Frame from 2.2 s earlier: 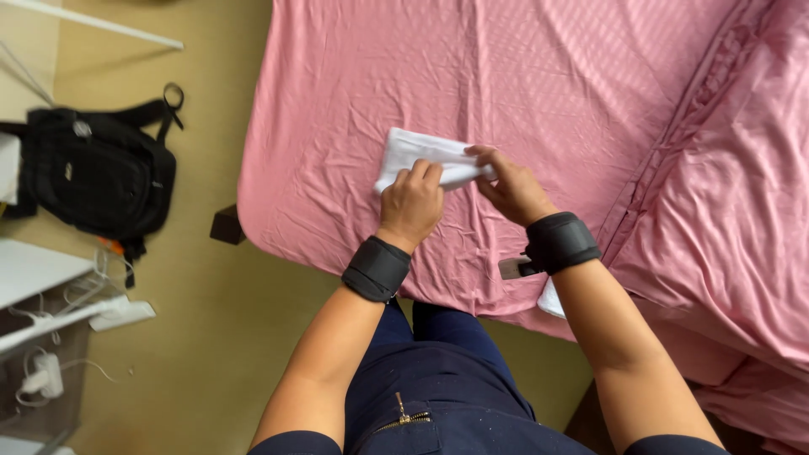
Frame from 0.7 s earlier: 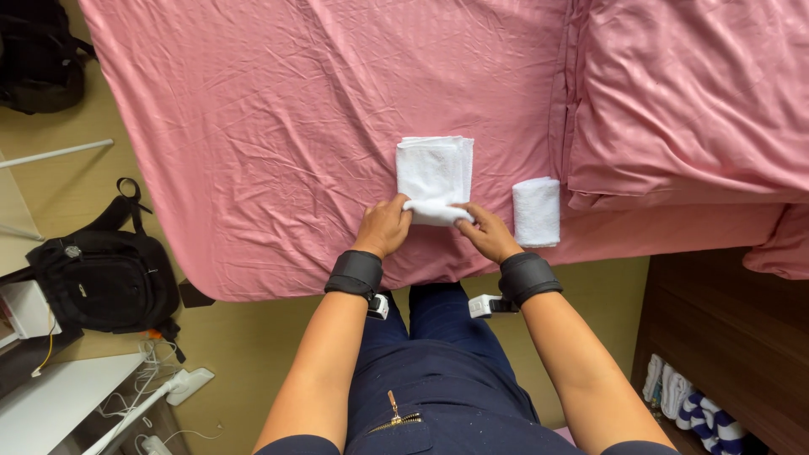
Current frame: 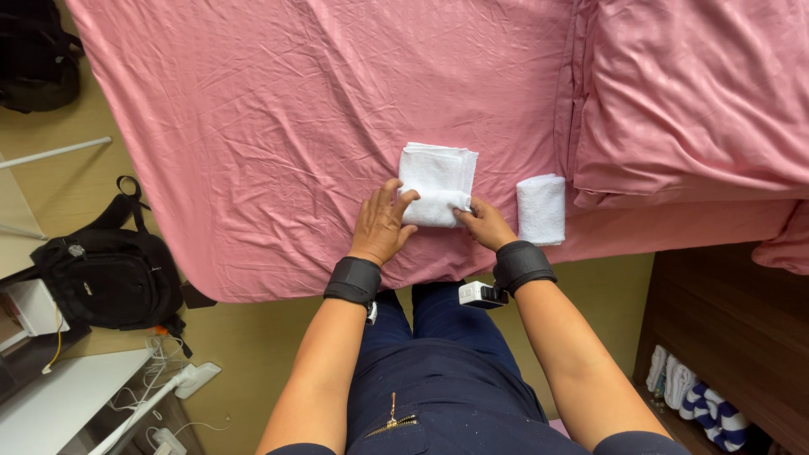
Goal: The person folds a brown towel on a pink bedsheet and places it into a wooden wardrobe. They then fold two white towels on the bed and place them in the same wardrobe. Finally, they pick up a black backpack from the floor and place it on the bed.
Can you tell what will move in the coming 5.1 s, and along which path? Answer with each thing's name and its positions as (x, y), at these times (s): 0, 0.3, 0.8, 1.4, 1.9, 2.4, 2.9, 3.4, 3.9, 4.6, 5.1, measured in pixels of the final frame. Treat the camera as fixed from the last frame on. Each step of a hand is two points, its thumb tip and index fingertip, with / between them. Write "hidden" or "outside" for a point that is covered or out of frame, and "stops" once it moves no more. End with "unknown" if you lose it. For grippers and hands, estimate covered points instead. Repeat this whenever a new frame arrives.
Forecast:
small white towel: (436, 186) (434, 185) (433, 186) (428, 201) (427, 187) (422, 180) (453, 192) (555, 222) (574, 226) (591, 227) (567, 250)
left hand: (416, 228)/(412, 190) (403, 227)/(424, 203) (408, 214)/(421, 198) (421, 225)/(409, 210) (406, 183)/(389, 180) (399, 170)/(379, 172) (434, 173)/(412, 172) (552, 209)/(551, 191) (575, 216)/(582, 206) (594, 219)/(598, 197) (574, 248)/(602, 230)
right hand: (455, 212)/(451, 206) (452, 216)/(448, 209) (448, 224)/(456, 206) (444, 227)/(441, 208) (441, 195)/(444, 177) (434, 181)/(455, 158) (459, 209)/(478, 169) (557, 237)/(571, 231) (568, 244)/(563, 235) (576, 243)/(607, 210) (544, 263)/(537, 242)

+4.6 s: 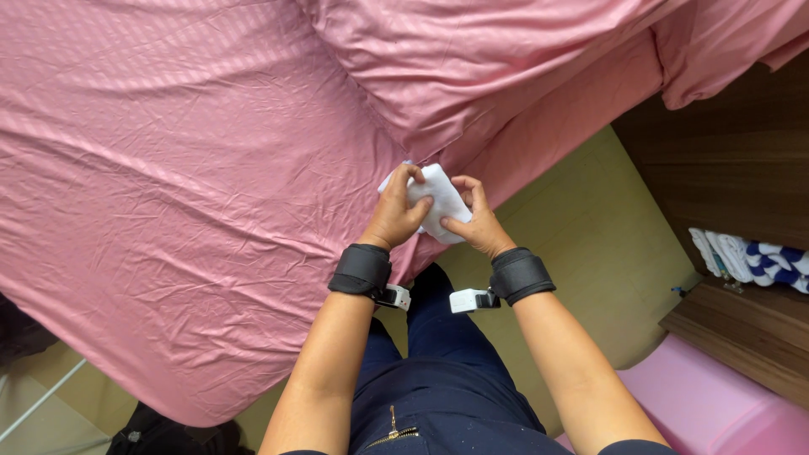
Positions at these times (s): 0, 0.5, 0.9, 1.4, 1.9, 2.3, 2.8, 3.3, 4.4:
small white towel: (439, 202) (436, 232) (423, 203) (419, 201) (413, 195) (410, 193) (408, 191) (402, 188) (505, 325)
small white towel: (389, 182) (389, 182) (389, 182) hidden hidden hidden hidden hidden (505, 333)
left hand: (427, 197)/(416, 177) (418, 232)/(427, 206) (404, 197)/(395, 189) (400, 193)/(395, 179) (419, 210)/(407, 175) (426, 223)/(402, 172) (425, 223)/(406, 173) (426, 224)/(403, 169) (492, 371)/(515, 333)
right hand: (442, 221)/(454, 179) (439, 250)/(430, 234) (433, 217)/(435, 200) (423, 215)/(433, 199) (425, 208)/(425, 205) (418, 209)/(439, 186) (415, 209)/(431, 197) (413, 207)/(426, 194) (516, 321)/(503, 309)

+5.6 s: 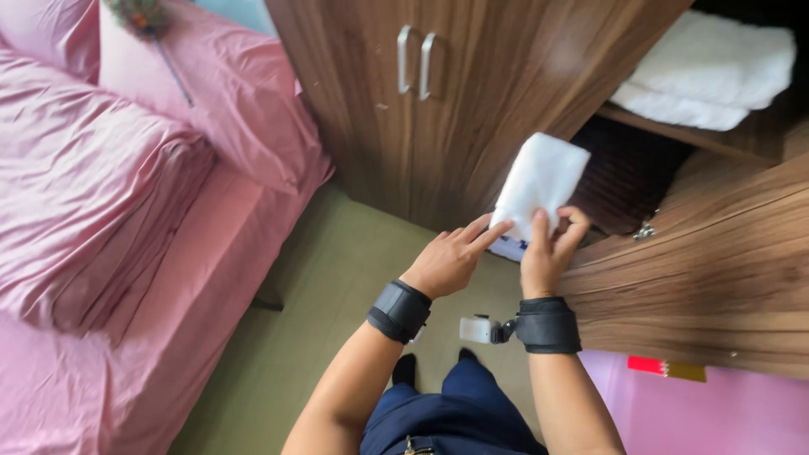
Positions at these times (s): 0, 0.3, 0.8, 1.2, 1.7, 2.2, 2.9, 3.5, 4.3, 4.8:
small white towel: (540, 187) (710, 95) (740, 54) (736, 57) (723, 57) (662, 38) (636, 11) outside hidden hidden
small white towel: (537, 193) (705, 102) (731, 58) (727, 59) (713, 58) (661, 42) (635, 15) outside hidden hidden
large folded white towel: (705, 70) (705, 70) (705, 70) outside outside outside outside outside hidden hidden
left hand: (472, 256)/(506, 219) (521, 172)/(574, 146) (597, 114)/(643, 92) (601, 99)/(631, 64) (617, 83)/(650, 47) (637, 70)/(680, 48) (614, 65)/(629, 32) (568, 114)/(593, 72) outside outside
right hand: (543, 215)/(559, 212) (697, 136)/(713, 138) (733, 91)/(739, 98) (714, 93)/(723, 100) (710, 98)/(721, 105) (659, 71)/(659, 65) (619, 62)/(638, 37) (666, 40)/(692, 21) outside/(293, 443) outside

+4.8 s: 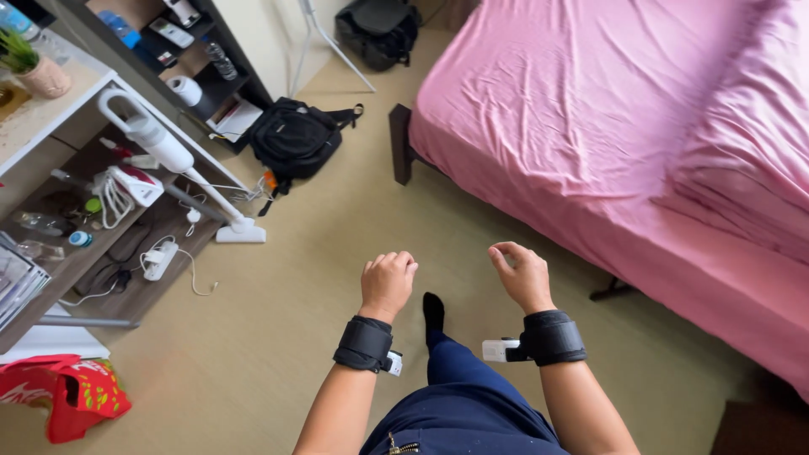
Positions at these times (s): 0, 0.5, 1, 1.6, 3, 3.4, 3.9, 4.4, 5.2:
black backpack with orange tag: (296, 138) (296, 138) (296, 138) (296, 138) (314, 104) (337, 79) (405, 36) (572, 40) (566, 132)
left hand: (415, 265)/(410, 265) (356, 147)/(353, 153) (327, 85)/(325, 89) (307, 117)/(300, 126) (313, 103)/(310, 104) (322, 62)/(318, 64) outside (482, 4)/outside (534, 68)/(548, 60)
right hand: (491, 250)/(496, 246) (400, 138)/(407, 136) (372, 82)/(378, 85) (337, 85)/(344, 83) (353, 102)/(365, 101) (386, 102)/(408, 119) (407, 75)/(423, 85) (526, 91)/(547, 89) (582, 160)/(602, 163)

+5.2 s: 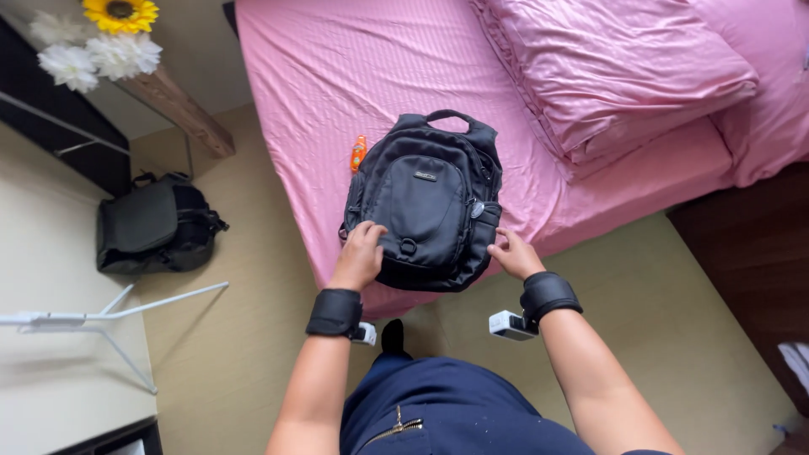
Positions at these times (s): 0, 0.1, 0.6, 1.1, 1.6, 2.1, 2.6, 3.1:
black backpack with orange tag: (423, 206) (415, 202) (415, 202) (415, 202) (415, 202) (419, 187) (408, 165) (396, 189)
left hand: (379, 248)/(382, 231) (394, 229)/(398, 216) (466, 161)/(465, 166) (477, 168)/(473, 170) (483, 165)/(480, 168) (483, 131)/(481, 129) (402, 111)/(390, 115) (406, 169)/(395, 176)
right hand: (488, 248)/(497, 227) (494, 240)/(502, 227) (496, 186)/(502, 186) (503, 192)/(508, 187) (497, 182)/(499, 185) (469, 164)/(473, 159) (454, 160)/(460, 154) (433, 207)/(443, 171)

